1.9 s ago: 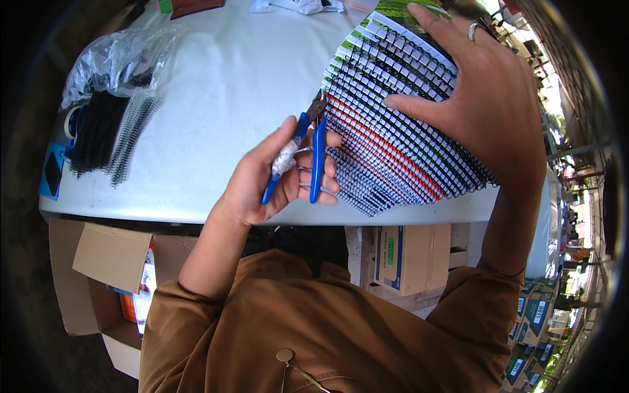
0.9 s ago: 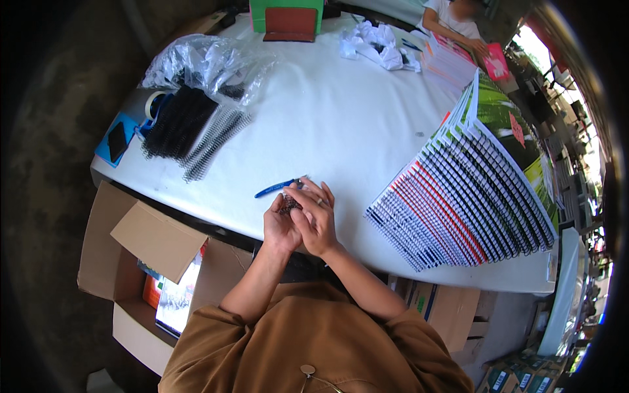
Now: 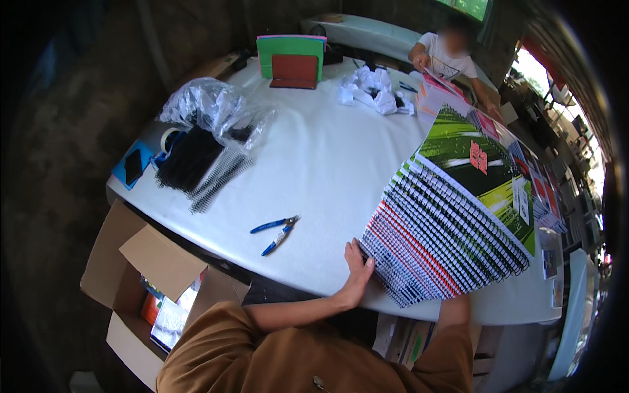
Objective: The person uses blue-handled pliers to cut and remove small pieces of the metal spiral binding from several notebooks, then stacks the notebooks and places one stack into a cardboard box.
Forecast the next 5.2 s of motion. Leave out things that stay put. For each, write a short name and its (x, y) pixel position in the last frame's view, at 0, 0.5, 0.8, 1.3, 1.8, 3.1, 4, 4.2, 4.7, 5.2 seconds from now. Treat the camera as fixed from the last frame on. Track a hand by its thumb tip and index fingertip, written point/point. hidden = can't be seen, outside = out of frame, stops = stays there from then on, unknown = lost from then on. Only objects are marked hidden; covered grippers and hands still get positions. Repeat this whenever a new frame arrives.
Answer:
blue-handled pliers: (279, 231) (279, 231) (279, 231) (279, 231) (279, 231) (279, 231) (353, 242) (352, 237) (359, 234) (354, 231)
stack of green spiral notebooks: (467, 196) (445, 200) (426, 188) (445, 188) (437, 200) stops
stack of orange spiral notebooks: (405, 260) (377, 258) (358, 242) (387, 258) stops
left hand: (371, 259)/(353, 241) (379, 173)/(390, 186) (349, 180)/(364, 194) (334, 225)/(352, 231) (333, 143)/(358, 128) (307, 182)/(297, 165) (343, 218)/(382, 235) (342, 212)/(377, 233) (348, 211)/(385, 233) (341, 204)/(381, 226)
right hand: (478, 257)/(470, 246) (406, 286)/(408, 271) (451, 260)/(445, 249) (437, 261)/(427, 249) (507, 314)/(527, 259) (487, 295)/(544, 303) (353, 185)/(358, 175) (353, 181)/(357, 172) (356, 185)/(360, 174) (357, 181)/(362, 169)

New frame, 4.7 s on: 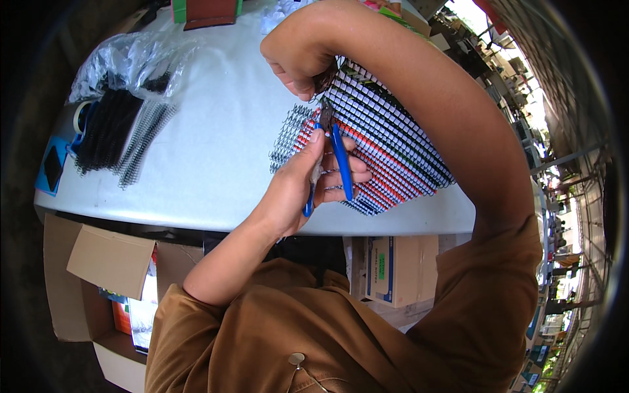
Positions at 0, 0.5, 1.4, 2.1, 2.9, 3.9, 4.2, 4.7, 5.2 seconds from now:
blue-handled pliers: (327, 151) (322, 148) (333, 142) (338, 134) (357, 131) (357, 121) (365, 133) (379, 122) (365, 105)
bunch of spiral wire clippings: (324, 79) (325, 77) (333, 67) hidden hidden (309, 57) (306, 45) (292, 32) (309, 17)
left hand: (311, 128)/(353, 147) (302, 120)/(347, 140) (307, 113)/(356, 133) (304, 102)/(361, 127) (326, 92)/(375, 121) (313, 81)/(376, 108) (317, 95)/(380, 119) (319, 88)/(389, 123) (370, 114)/(342, 109)
right hand: (313, 99)/(313, 88) (316, 93)/(318, 81) (321, 76)/(323, 62) (309, 76)/(303, 59) (306, 61)/(303, 46) (282, 54)/(298, 39) (274, 43)/(291, 40) (266, 28)/(291, 29) outside/(292, 5)

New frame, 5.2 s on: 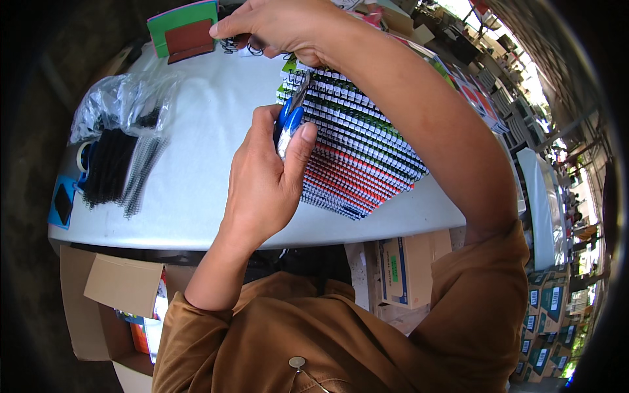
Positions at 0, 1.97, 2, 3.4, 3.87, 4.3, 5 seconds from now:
blue-handled pliers: (293, 116) (284, 149) (284, 149) (275, 159) (270, 166) (266, 169) (276, 152)
left hand: (308, 123)/(290, 122) (257, 118)/(322, 132) (255, 117)/(323, 132) (249, 132)/(317, 139) (242, 143)/(302, 150) (246, 146)/(301, 152) (286, 156)/(281, 146)
right hand: (212, 25)/(223, 38) outside/(245, 12) outside/(245, 11) outside/(241, 12) outside/(229, 11) outside/(232, 11) outside/(253, 8)

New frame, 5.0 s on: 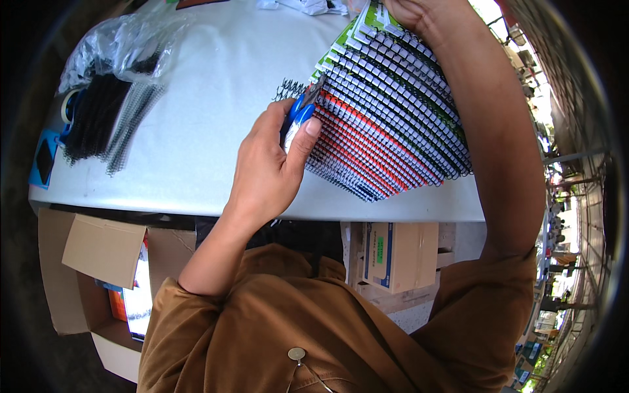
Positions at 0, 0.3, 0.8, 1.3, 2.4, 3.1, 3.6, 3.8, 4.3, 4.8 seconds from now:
blue-handled pliers: (300, 113) (290, 136) (290, 138) (290, 116) (192, 162) stops
stack of green spiral notebooks: (399, 84) (399, 84) (399, 84) (399, 84) (399, 84) (399, 84) (395, 45) (406, 43) (528, 59) (431, 36)
left hand: (311, 120)/(301, 108) (280, 114)/(322, 131) (277, 115)/(326, 131) (289, 124)/(315, 134) (113, 77)/(127, 61) (390, 175)/(338, 87) outside/(329, 24) outside/(381, 24) outside (384, 49)/(366, 6)
right hand: outside outside outside outside (224, 197)/(225, 189) (488, 26)/(442, 18) (451, 20)/(412, 16) (465, 25)/(426, 17) (550, 105)/(531, 29) (464, 123)/(455, 55)

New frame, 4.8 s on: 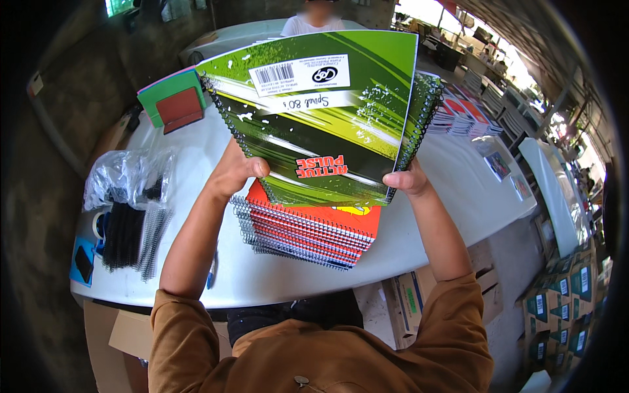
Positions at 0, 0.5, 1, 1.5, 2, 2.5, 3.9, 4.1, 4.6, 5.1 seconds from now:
stack of green spiral notebooks: (319, 123) (340, 133) (238, 136) (149, 261) (203, 307) (193, 207) (164, 132) stops
left hand: (274, 169)/(276, 116) (288, 190)/(264, 116) (180, 181)/(201, 142) (96, 273)/(77, 257) (179, 345)/(155, 334) (147, 194)/(179, 195) (161, 197)/(154, 193) (160, 199)/(153, 194) (163, 197)/(154, 191) (231, 275)/(212, 258)
right hand: (387, 179)/(368, 113) (364, 216)/(362, 151) (300, 137)/(294, 62) (182, 227)/(163, 155) (230, 296)/(221, 290) (218, 202)/(213, 196) (177, 116)/(177, 120) (172, 122)/(174, 126) (152, 80)/(160, 57) (253, 237)/(249, 214)

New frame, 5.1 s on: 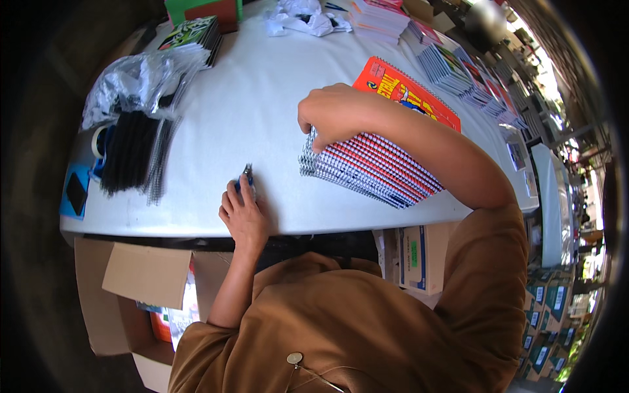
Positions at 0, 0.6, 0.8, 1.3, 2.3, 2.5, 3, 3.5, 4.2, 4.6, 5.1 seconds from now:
blue-handled pliers: (246, 182) (328, 200) (328, 190) (329, 192) (323, 184) (329, 186) (331, 180) (330, 173) (340, 170) (341, 169) (343, 161)
left hand: (262, 198)/(243, 177) (311, 182)/(343, 175) (319, 177)/(352, 180) (321, 179)/(354, 187) (306, 164)/(338, 182) (317, 163)/(346, 184) (313, 156)/(345, 177) (312, 152)/(344, 172) (316, 144)/(353, 163) (316, 141)/(355, 160) (317, 135)/(359, 153)
right hand: (319, 153)/(312, 129) (317, 154)/(313, 141) (317, 150)/(314, 140) (313, 146)/(314, 139) (312, 142)/(314, 133) (311, 140)/(314, 132) (316, 133)/(312, 128) (319, 131)/(313, 130) (307, 123)/(299, 118) (305, 116)/(297, 111) (301, 109)/(296, 107)

